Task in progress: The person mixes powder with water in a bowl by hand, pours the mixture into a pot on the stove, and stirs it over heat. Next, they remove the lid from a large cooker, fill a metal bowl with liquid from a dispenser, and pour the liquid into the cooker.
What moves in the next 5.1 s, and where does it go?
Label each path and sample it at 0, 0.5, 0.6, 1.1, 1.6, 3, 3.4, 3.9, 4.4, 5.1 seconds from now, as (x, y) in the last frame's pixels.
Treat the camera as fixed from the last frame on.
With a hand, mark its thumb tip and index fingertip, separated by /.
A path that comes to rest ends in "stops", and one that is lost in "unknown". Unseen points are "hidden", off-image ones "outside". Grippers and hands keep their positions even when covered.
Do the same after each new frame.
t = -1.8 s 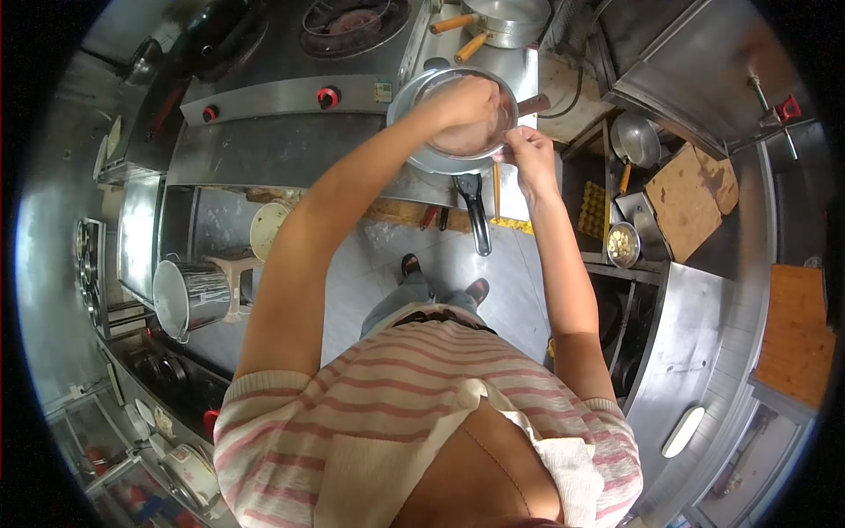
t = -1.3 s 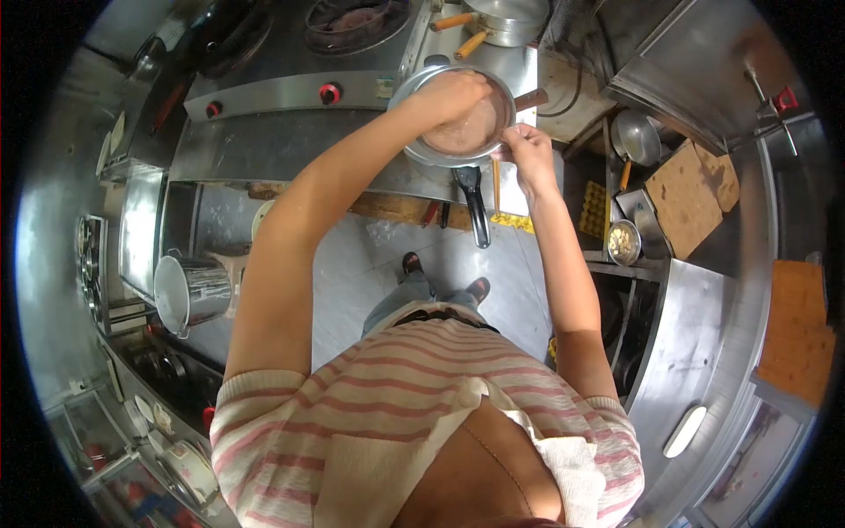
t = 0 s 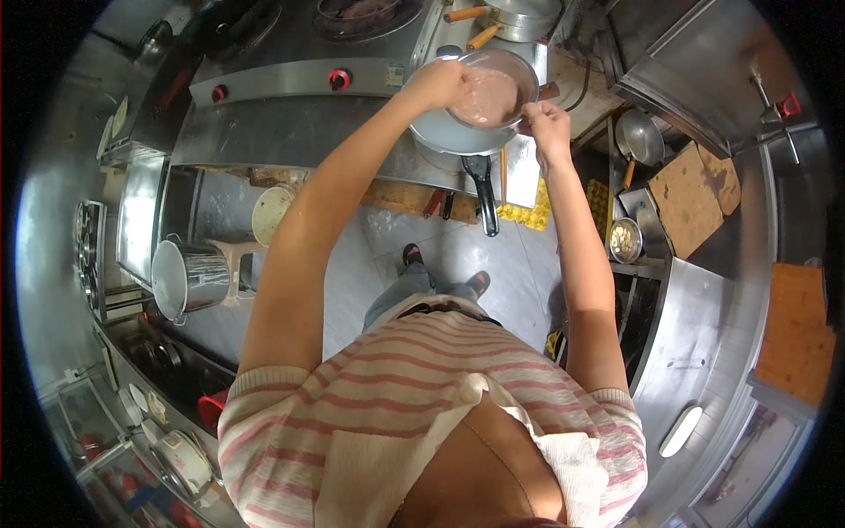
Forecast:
small steel bowl: (491, 90) (485, 80) (484, 77) (470, 41) (462, 70) (464, 114) (471, 106) (469, 59) (475, 94) (341, 142)
left hand: (467, 90)/(467, 87) (448, 84)/(449, 82) (448, 85)/(449, 82) (447, 71)/(448, 66) (447, 92)/(449, 85) (408, 85)/(412, 82) (412, 92)/(416, 90) (420, 88)/(422, 85) (432, 106)/(428, 105) (315, 178)/(311, 177)
right hand: (526, 106)/(526, 114) (517, 89)/(523, 97) (512, 86)/(520, 90) (509, 72)/(520, 72) (496, 95)/(504, 93) (503, 116)/(499, 119) (499, 101)/(505, 105) (506, 89)/(511, 87) (506, 106)/(512, 102) (547, 93)/(550, 100)

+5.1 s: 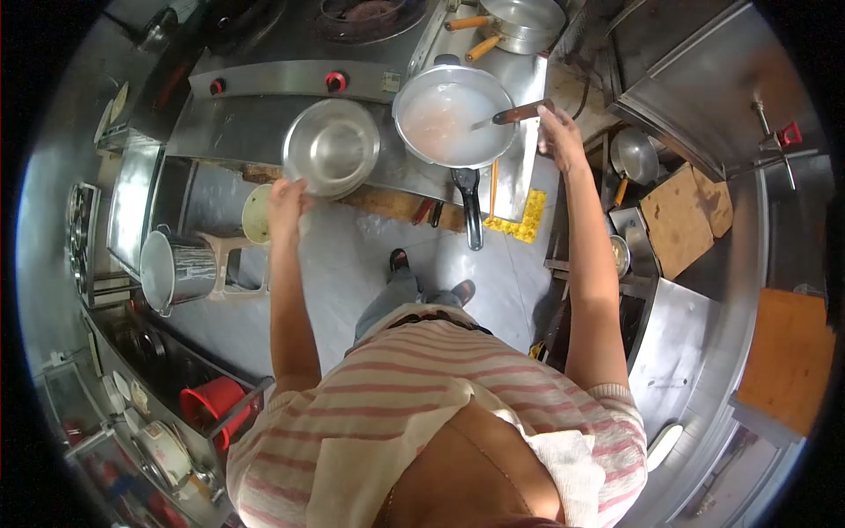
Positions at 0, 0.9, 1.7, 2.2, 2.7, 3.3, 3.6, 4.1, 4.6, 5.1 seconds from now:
small steel bowl: (331, 148) (289, 183) (288, 196) (283, 197) (288, 193) stops
metal ladle with wooden handle: (499, 119) (507, 133) (505, 135) (485, 123) (468, 133) (487, 144) (479, 117) (470, 133) (506, 139) (509, 134)
left hand: (303, 183)/(300, 181) (271, 215)/(271, 221) (271, 228)/(267, 234) (267, 230)/(265, 234) (269, 225)/(266, 230) stops
right hand: (542, 109)/(544, 116) (528, 127)/(529, 123) (523, 132)/(525, 126) (502, 151)/(503, 131) (493, 139)/(498, 127) (508, 136)/(512, 127) (498, 137)/(503, 121) (497, 135)/(503, 126) (529, 133)/(532, 129) (557, 136)/(551, 136)

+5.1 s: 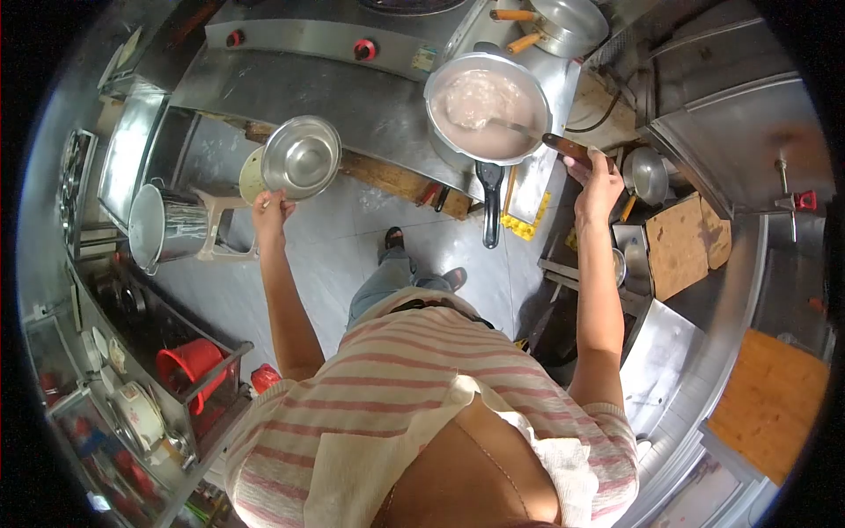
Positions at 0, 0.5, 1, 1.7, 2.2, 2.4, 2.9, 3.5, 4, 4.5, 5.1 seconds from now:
small steel bowl: (301, 157) (311, 145) (307, 112) (305, 104) stops
aluminium pressure cooker pot with black handles: (487, 111) (487, 111) (487, 111) (487, 109) (489, 106) (489, 45) outside outside stops
metal ladle with wooden handle: (547, 139) (548, 141) outside stops
left hand: (281, 189)/(276, 195) (289, 175)/(286, 177) (294, 134)/(289, 135) (488, 39)/(476, 43) (476, 15)/(471, 35) outside outside outside outside (213, 85)/(221, 84) (185, 143)/(192, 143)
right hand: (594, 151)/(588, 150) (571, 174)/(580, 161) (536, 172)/(546, 165) (480, 188)/(484, 191) (501, 186)/(508, 191) (512, 127)/(537, 137) outside outside outside (348, 54)/(365, 62) (357, 60)/(363, 61)

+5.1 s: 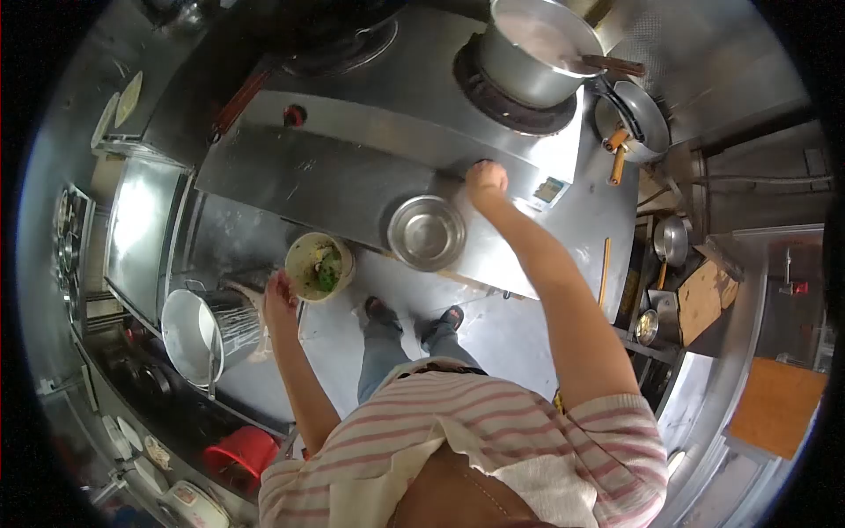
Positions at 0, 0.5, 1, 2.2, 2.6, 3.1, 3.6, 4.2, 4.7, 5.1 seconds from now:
metal ladle with wooden handle: (586, 59) (586, 59) (586, 59) (586, 59) (586, 59) (583, 41) (610, 56) (614, 48) (582, 37) (618, 52)
left hand: (272, 278)/(280, 275) (220, 312)/(228, 309) (229, 308)/(238, 305) (250, 328)/(259, 325) (249, 321)/(257, 318) (295, 309)/(303, 306) (305, 290)/(312, 288) (313, 279)/(318, 278) stops
right hand: (480, 182)/(482, 181) (481, 180)/(493, 180) (479, 173)/(477, 187) (498, 173)/(499, 191) (637, 103)/(633, 110) (613, 31)/(613, 38) (636, 46)/(629, 42) (632, 50)/(625, 42) (613, 46)/(607, 36) (637, 54)/(632, 47)

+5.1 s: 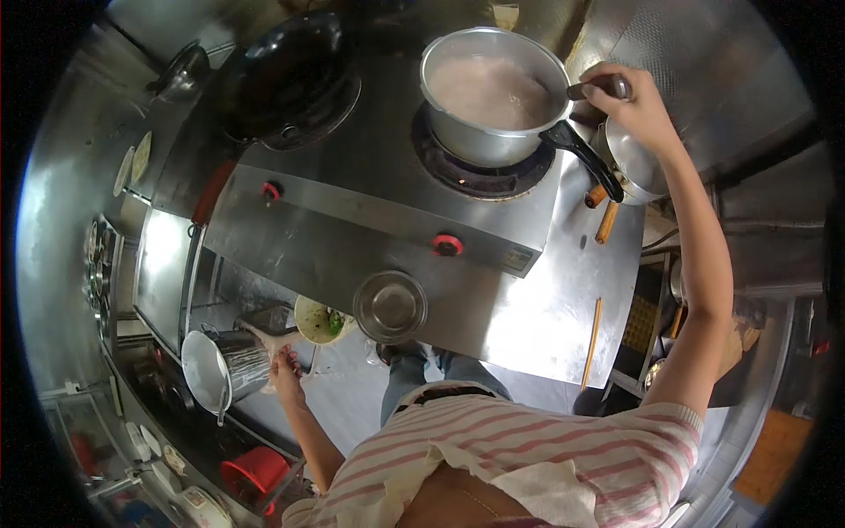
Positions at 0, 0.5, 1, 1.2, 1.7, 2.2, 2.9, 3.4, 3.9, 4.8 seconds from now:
metal ladle with wooden handle: (570, 92) (559, 96) (599, 70) (606, 65) (573, 79) (567, 108) (548, 102) (515, 136) stops
left hand: (282, 350)/(287, 347) (281, 347)/(287, 345) (281, 346)/(287, 345) (280, 349)/(286, 347) (281, 349)/(287, 347) (281, 363)/(288, 361) (283, 390)/(292, 386) (306, 431)/(312, 425) (296, 401)/(303, 398) (369, 356)/(368, 356)
right hand: (590, 94)/(585, 83) (609, 81)/(601, 83) (667, 69)/(657, 68) (680, 69)/(668, 63) (606, 110)/(604, 93) (575, 118)/(573, 104) (556, 127)/(550, 105) (495, 185)/(485, 157) (357, 337)/(359, 323) (410, 351)/(410, 345)

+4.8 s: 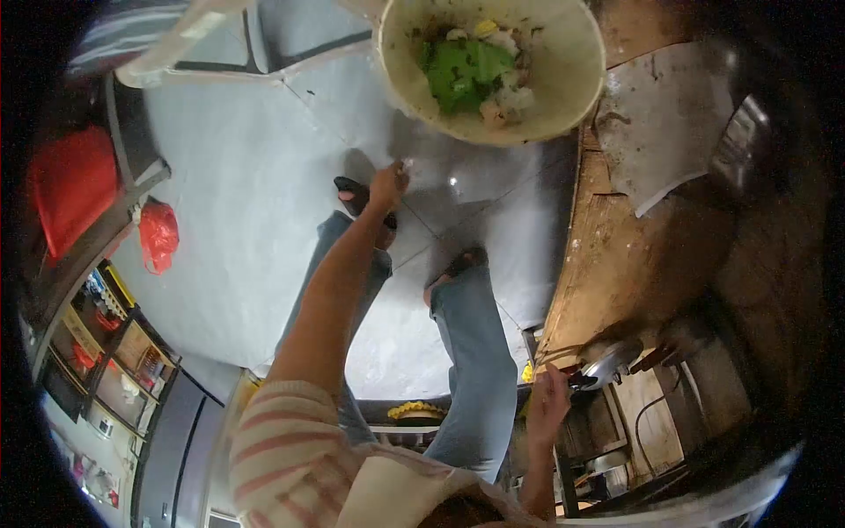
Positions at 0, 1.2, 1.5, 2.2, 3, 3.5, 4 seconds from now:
left hand: (403, 172)/(400, 164) (218, 507)/(218, 492) (201, 520)/(200, 505) (143, 475)/(144, 460) (124, 444)/(130, 431) (54, 381)/(60, 371) outside/(298, 519)

